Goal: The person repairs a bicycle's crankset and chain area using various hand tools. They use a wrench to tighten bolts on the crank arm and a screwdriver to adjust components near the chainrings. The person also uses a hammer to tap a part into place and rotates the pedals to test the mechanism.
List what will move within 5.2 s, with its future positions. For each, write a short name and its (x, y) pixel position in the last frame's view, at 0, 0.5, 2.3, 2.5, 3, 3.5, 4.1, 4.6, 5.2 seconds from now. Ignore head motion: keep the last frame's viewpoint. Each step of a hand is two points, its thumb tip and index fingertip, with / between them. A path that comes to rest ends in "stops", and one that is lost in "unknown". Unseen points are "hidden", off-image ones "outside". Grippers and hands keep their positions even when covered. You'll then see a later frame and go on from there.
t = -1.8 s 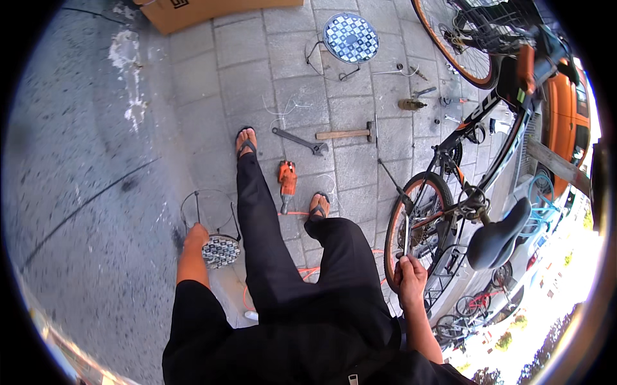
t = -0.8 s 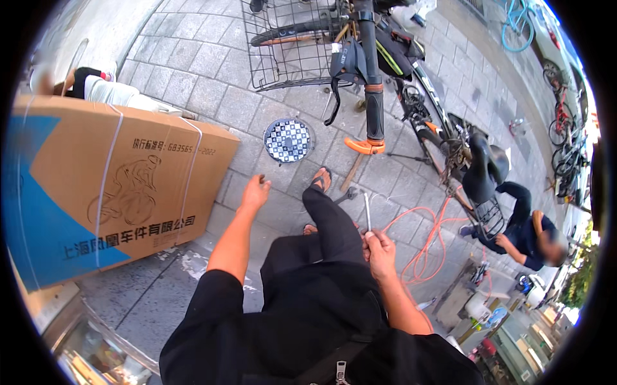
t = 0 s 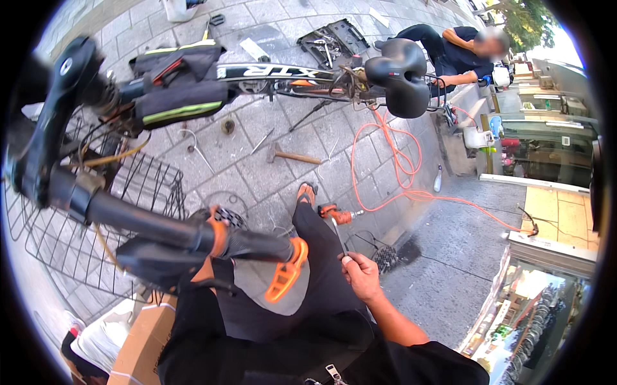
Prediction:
L-shaped metal socket wrench: (338, 237) (289, 179) (378, 157) (358, 159) (335, 180) (320, 193) hidden hidden hidden
blue and white checkered stool: (228, 219) (265, 259) hidden hidden hidden hidden hidden hidden hidden
left hand: (226, 225)/(219, 210) (273, 251)/(272, 245) unknown
right hand: (345, 258)/(338, 256) (299, 196)/(290, 196) (368, 171)/(360, 165) (356, 166)/(351, 163) (334, 193)/(330, 193) (325, 205)/(323, 203) (319, 214)/(317, 214) (323, 215)/(321, 216) (330, 231)/(330, 230)

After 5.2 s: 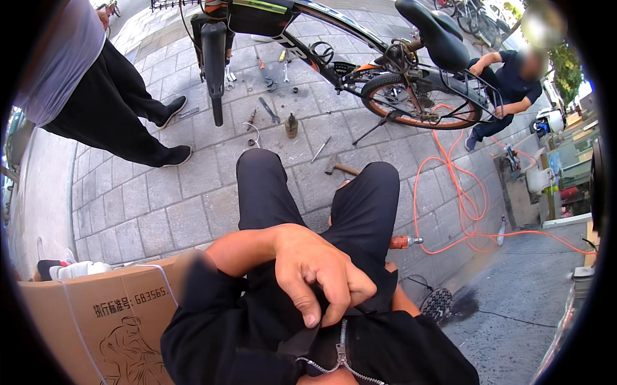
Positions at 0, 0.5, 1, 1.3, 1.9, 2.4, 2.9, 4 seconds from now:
L-shaped metal socket wrench: hidden hidden (369, 124) (310, 153) (299, 183) (292, 98) hidden hidden
left hand: (309, 330)/(321, 326) (353, 296)/(372, 290) (314, 145)/(326, 152) (343, 224)/(339, 221) (333, 248)/(332, 243) (178, 135)/(190, 136) (227, 163)/(228, 168) (234, 179)/(234, 183)
right hand: (381, 262)/(381, 263) (390, 254)/(388, 253) (381, 147)/(383, 143) (324, 166)/(331, 165) (306, 206)/(307, 200) (306, 104)/(315, 109) (297, 72)/(297, 75) (276, 53)/(275, 57)

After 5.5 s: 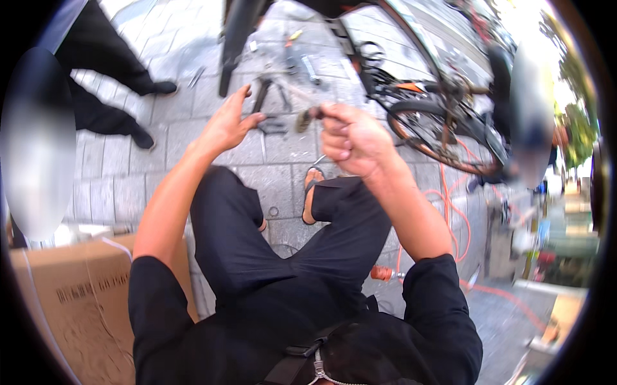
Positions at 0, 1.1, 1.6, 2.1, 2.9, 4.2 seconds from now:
black crank arm with pedal: (261, 101) (285, 97) (355, 134) (370, 137) (368, 125) (378, 116)
left hand: (258, 109)/(248, 87) (340, 98)/(328, 96) (381, 119)/(373, 128) (358, 171)/(355, 165) (354, 184)/(355, 185) (345, 197)/(345, 200)
right hand: (327, 106)/(316, 116) (344, 233)/(348, 233) (365, 167)/(380, 157) (373, 129)/(376, 140) (372, 101)/(380, 113) (384, 108)/(382, 119)

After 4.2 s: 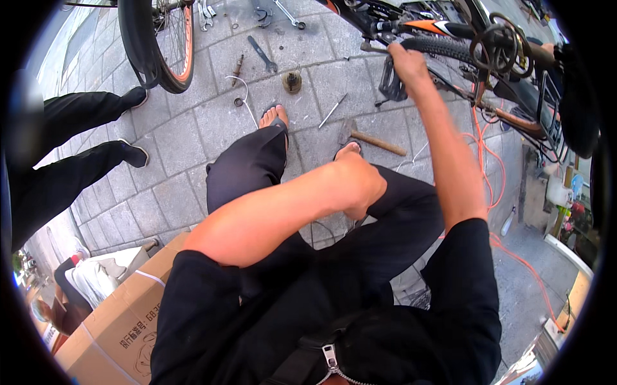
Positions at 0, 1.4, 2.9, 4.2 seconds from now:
small dark crank bolt: hidden hidden (435, 148) (385, 126)
left hand: (346, 201)/(348, 201) (342, 162)/(344, 153) (342, 75)/(344, 70) (383, 117)/(377, 103)
right hand: (390, 50)/(391, 62) (379, 115)/(383, 109) (430, 145)/(431, 144) (381, 135)/(386, 120)

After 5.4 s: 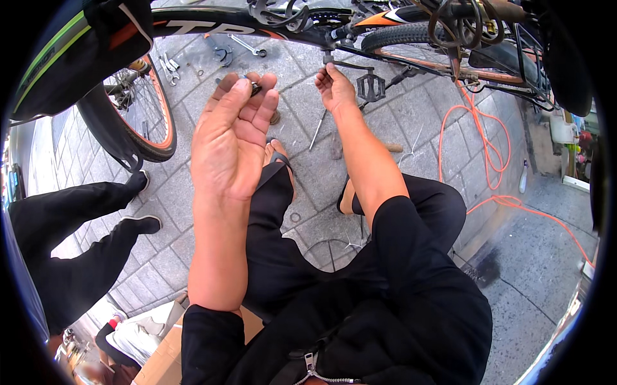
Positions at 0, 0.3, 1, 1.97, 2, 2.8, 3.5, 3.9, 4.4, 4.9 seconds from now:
small dark crank bolt: (255, 88) (262, 85) (282, 58) hidden hidden hidden hidden hidden hidden hidden
left hand: (237, 86)/(243, 79) (249, 81)/(246, 76) (276, 56)/(263, 50) (341, 194)/(338, 185) (337, 209)/(335, 200) (342, 218)/(344, 212) (337, 209)/(338, 207) (336, 211)/(336, 209) (339, 208)/(339, 204) (346, 226)/(346, 221)
right hand: (330, 64)/(327, 68) (309, 74)/(308, 83) (305, 68)/(312, 66) (333, 76)/(335, 78) (332, 75)/(335, 76) (326, 66)/(331, 68) (334, 67)/(323, 71) (334, 68)/(322, 71) (325, 92)/(318, 103) (315, 147)/(320, 152)

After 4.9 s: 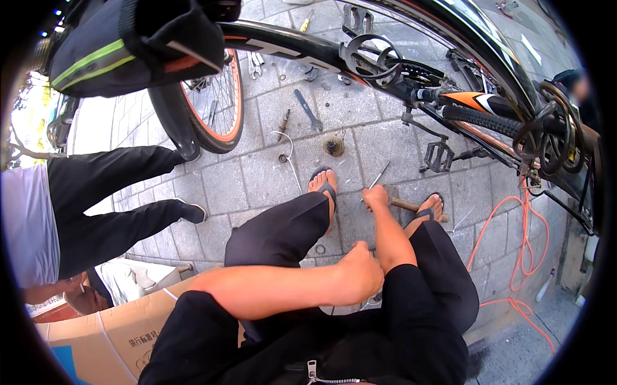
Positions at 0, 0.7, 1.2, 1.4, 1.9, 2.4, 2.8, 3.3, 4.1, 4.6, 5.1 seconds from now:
L-shaped metal socket wrench: (376, 289) (376, 289) hidden hidden hidden hidden (477, 338) (405, 168) (401, 153) stops
left hand: (361, 283)/(363, 278) (370, 219)/(374, 202) (345, 231)/(350, 216) (340, 232)/(342, 216) (356, 225)/(359, 211) (407, 222)/(415, 202) (466, 270)/(483, 253) (404, 153)/(401, 156) (399, 144)/(398, 147) (401, 159)/(390, 157) (400, 160)/(398, 164)
right hand: (367, 189)/(370, 196) (511, 213)/(509, 202) (371, 273)/(371, 272) (362, 277)/(362, 276) (371, 271)/(374, 273) (413, 270)/(410, 270) (504, 280)/(504, 267) (383, 192)/(377, 191) (383, 185)/(379, 181) (385, 193)/(381, 190) (389, 183)/(379, 187)

